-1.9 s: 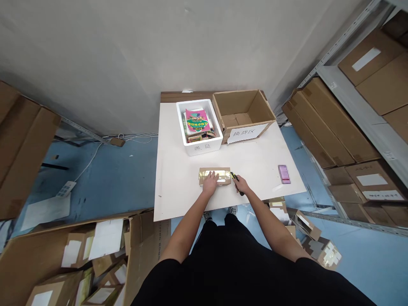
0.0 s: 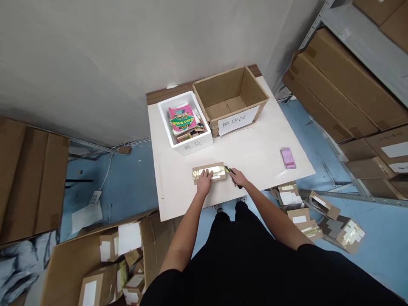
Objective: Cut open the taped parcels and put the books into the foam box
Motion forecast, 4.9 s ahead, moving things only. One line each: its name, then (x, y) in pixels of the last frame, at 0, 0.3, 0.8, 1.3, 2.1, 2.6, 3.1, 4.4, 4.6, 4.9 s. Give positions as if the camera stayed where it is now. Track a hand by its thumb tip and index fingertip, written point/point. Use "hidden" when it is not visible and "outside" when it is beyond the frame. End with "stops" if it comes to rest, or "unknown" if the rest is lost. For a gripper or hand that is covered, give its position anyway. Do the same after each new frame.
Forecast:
small taped cardboard parcel: (209, 173) (209, 172) (208, 172) (208, 173) (216, 174) (205, 180) (211, 179) (213, 182) (213, 181) (212, 179)
yellow and black utility knife: (233, 177) (233, 176) (236, 177) (252, 164) stops
translucent plastic wrapper: hidden hidden hidden hidden hidden (192, 187) (192, 187) (214, 179) stops
left hand: (212, 180)/(213, 171) (213, 179)/(213, 171) (212, 180)/(212, 172) (214, 180)/(212, 173) (211, 176)/(206, 169) (196, 182)/(192, 178) (206, 191)/(209, 190) (210, 201)/(211, 197) (209, 200)/(212, 197) (208, 196)/(211, 194)
right hand: (229, 172)/(230, 174) (228, 171)/(230, 173) (228, 175)/(232, 175) (254, 164)/(255, 162) (220, 171)/(224, 166) (206, 173)/(214, 161) (222, 177)/(231, 169) (214, 194)/(209, 177) (213, 193)/(209, 177) (210, 185)/(207, 173)

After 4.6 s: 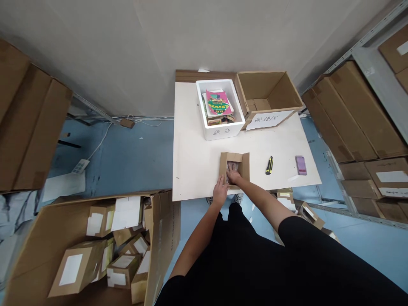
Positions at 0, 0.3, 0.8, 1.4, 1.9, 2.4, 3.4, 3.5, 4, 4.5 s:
small taped cardboard parcel: (234, 170) (233, 168) (213, 163) (201, 165) stops
small orange book: hidden hidden (240, 155) (237, 164) (240, 160) (247, 159) (248, 159) (252, 158) (266, 133) (273, 112)
translucent plastic wrapper: (233, 167) (233, 168) (240, 156) (237, 164) (236, 160) (234, 160) (231, 159) stops
left hand: (227, 188)/(229, 185) (227, 183)/(229, 183) (209, 178)/(212, 177) (219, 180)/(222, 172) (243, 166)/(243, 164) unknown
right hand: (227, 182)/(225, 167) (227, 174)/(226, 162) (246, 168)/(240, 155) (247, 175)/(244, 165) (254, 175)/(249, 165) (258, 175)/(253, 165) (256, 164)/(256, 155) (259, 161)/(260, 152) (299, 143)/(291, 125) (306, 144)/(304, 124)

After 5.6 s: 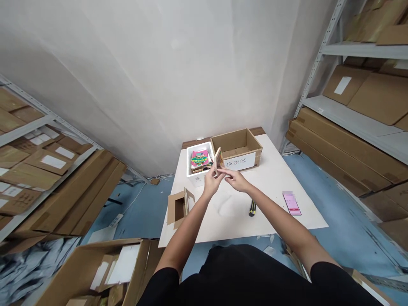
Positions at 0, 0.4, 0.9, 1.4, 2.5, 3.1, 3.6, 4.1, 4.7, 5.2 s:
small taped cardboard parcel: (180, 207) (180, 207) (180, 207) (180, 207) (180, 207) (197, 213) (214, 205) (283, 211) outside (385, 299)
small orange book: (217, 159) (213, 167) (202, 154) (201, 158) stops
translucent plastic wrapper: (226, 207) (226, 207) (226, 207) (226, 207) (221, 203) (203, 213) (216, 207) (281, 213) outside hidden
left hand: (223, 172)/(218, 160) (206, 172)/(204, 160) (188, 158)/(182, 151) (200, 173)/(198, 168) (200, 207)/(200, 203) (189, 231)/(191, 228) (200, 223)/(202, 224) (273, 229)/(275, 229) outside (346, 250)/(364, 245)
right hand: (224, 177)/(219, 167) (217, 169)/(216, 160) (201, 153)/(206, 148) (216, 172)/(219, 166) (215, 195)/(217, 195) (180, 223)/(181, 219) (210, 227)/(207, 211) (284, 239)/(283, 237) outside (369, 271)/(376, 255)

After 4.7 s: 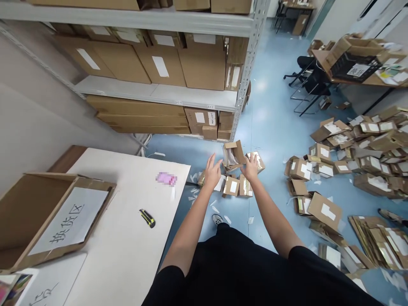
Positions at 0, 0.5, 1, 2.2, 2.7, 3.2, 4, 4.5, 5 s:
small taped cardboard parcel: (233, 156) (230, 166) stops
taped cardboard parcel with white label: outside outside outside outside outside outside hidden outside (115, 284)
left hand: (217, 168)/(222, 160) (191, 183)/(191, 172) outside outside outside outside unknown
right hand: (241, 168)/(242, 157) (205, 178)/(200, 168) (121, 284)/(98, 289) unknown

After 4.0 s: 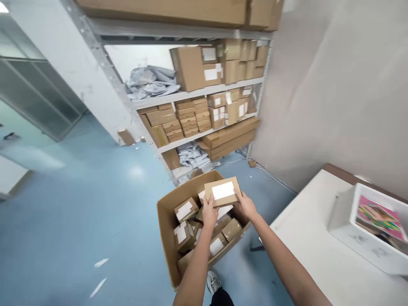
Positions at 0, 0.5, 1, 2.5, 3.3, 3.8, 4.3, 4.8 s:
taped cardboard parcel with white label: (222, 191) (353, 247) (367, 289) outside outside outside outside outside
left hand: (217, 208)/(213, 194) (333, 258)/(333, 236) (344, 288)/(347, 269) outside/(379, 280) outside/(387, 285) outside/(395, 293) outside/(385, 297) outside/(387, 302)
right hand: (241, 203)/(235, 190) (378, 284)/(377, 260) outside outside outside/(399, 299) outside outside outside

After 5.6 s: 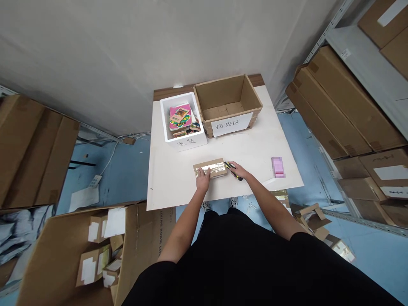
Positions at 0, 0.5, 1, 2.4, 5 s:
yellow and black utility knife: (233, 170) (236, 173) (227, 152) (236, 174) (237, 179)
taped cardboard parcel with white label: (210, 169) (210, 168) (217, 170) (212, 171) (193, 173)
left hand: (210, 177)/(209, 168) (210, 172)/(207, 165) (212, 181)/(212, 176) (222, 177)/(214, 167) (188, 182)/(186, 172)
right hand: (229, 169)/(227, 163) (232, 169)/(234, 164) (218, 157)/(228, 148) (232, 172)/(230, 166) (199, 180)/(202, 173)

